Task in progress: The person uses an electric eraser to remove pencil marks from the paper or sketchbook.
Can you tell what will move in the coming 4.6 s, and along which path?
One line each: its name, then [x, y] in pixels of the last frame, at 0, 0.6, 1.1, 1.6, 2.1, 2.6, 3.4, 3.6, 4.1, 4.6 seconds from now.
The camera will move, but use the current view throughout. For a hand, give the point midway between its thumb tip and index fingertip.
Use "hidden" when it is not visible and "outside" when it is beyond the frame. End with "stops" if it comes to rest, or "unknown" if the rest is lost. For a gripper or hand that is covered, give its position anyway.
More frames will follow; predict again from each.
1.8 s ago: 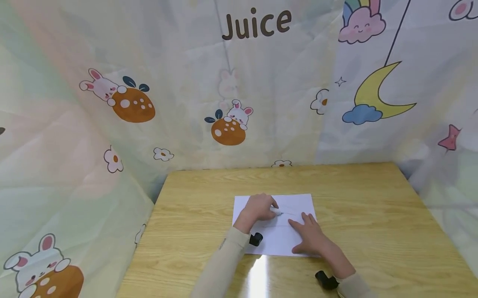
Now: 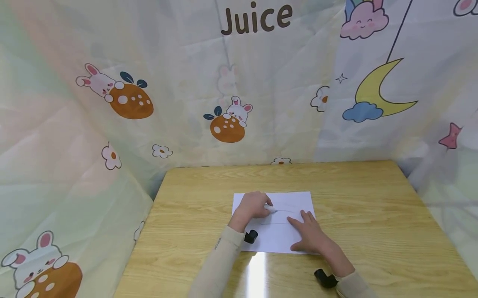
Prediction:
white electric eraser: [269, 208] [268, 207] [271, 207] [277, 207] [277, 207] [278, 208] [281, 208] [277, 206] [281, 208] [283, 207]
left hand: [274, 210] [273, 210] [277, 209] [282, 209] [281, 211] [281, 211] [284, 210] stops

